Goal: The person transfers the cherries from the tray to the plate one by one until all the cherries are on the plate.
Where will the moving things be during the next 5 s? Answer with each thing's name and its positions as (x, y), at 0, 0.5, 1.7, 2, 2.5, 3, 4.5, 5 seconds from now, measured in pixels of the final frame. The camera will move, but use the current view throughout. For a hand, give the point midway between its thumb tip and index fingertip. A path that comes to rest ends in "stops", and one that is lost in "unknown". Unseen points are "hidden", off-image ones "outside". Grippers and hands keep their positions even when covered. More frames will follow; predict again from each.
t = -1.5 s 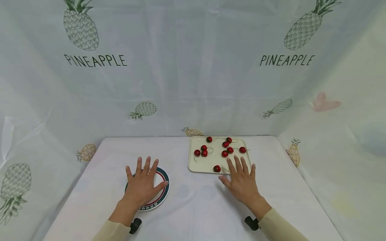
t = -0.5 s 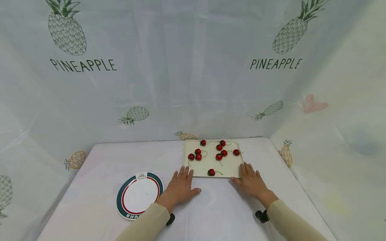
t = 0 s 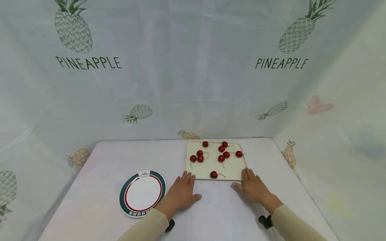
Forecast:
cream rectangular tray: (215, 161) (214, 170) (206, 187) stops
left hand: (198, 188) (196, 204) (183, 231) (182, 232) (180, 233) (152, 197) (123, 186) (125, 186)
right hand: (241, 180) (241, 191) (237, 205) stops

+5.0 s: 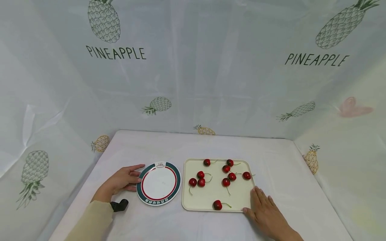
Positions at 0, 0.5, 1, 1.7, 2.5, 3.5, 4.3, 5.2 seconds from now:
red cherry: (201, 183) (201, 183) (201, 183) (201, 183) (201, 183) (204, 186) (182, 172) (155, 175)
right hand: (251, 204) (251, 204) (250, 204) (251, 192) (214, 180) (215, 183) (196, 172) (167, 175)

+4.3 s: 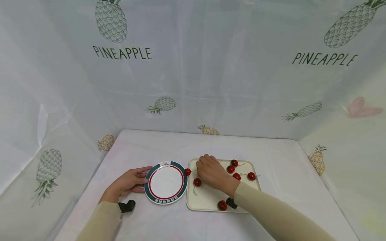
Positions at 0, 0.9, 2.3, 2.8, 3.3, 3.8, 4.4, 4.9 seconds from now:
red cherry: (188, 172) (161, 174) (160, 171) stops
red cherry: (205, 176) (205, 176) (205, 176) (205, 176) (205, 176) (205, 177) (205, 176) (200, 170)
right hand: (201, 172) (172, 174) (204, 171) (221, 177) (216, 177) (216, 178) (215, 177) (210, 172)

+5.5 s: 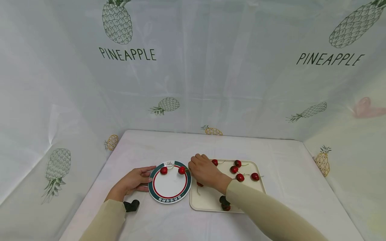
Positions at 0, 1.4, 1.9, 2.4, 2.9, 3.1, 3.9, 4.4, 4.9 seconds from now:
red cherry: (182, 171) (161, 177) stops
right hand: (191, 172) (170, 178) (170, 179) (175, 174) (206, 166) (221, 162) (229, 162) stops

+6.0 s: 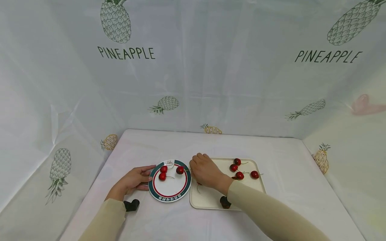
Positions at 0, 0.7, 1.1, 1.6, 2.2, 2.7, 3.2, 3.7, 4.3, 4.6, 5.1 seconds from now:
red cherry: (180, 170) (160, 184) stops
red cherry: (200, 181) (200, 181) (200, 181) (200, 181) (200, 181) (200, 181) (200, 181) (200, 179) (202, 179) (199, 179) (183, 182)
right hand: (194, 171) (172, 183) (171, 184) (171, 184) (181, 184) (208, 181) (201, 192) (208, 189) (210, 183) (208, 182) (191, 184)

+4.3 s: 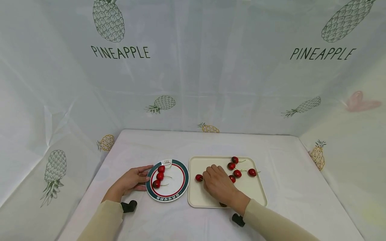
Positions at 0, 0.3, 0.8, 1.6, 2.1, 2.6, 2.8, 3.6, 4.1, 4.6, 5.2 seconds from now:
red cherry: (199, 178) (196, 178) (181, 181) (164, 191) (163, 189) (163, 188) (163, 189) stops
right hand: (208, 182) (205, 181) (189, 183) (172, 191) (174, 190) (175, 189) (175, 189) (181, 184) (203, 180) (227, 183) (236, 199)

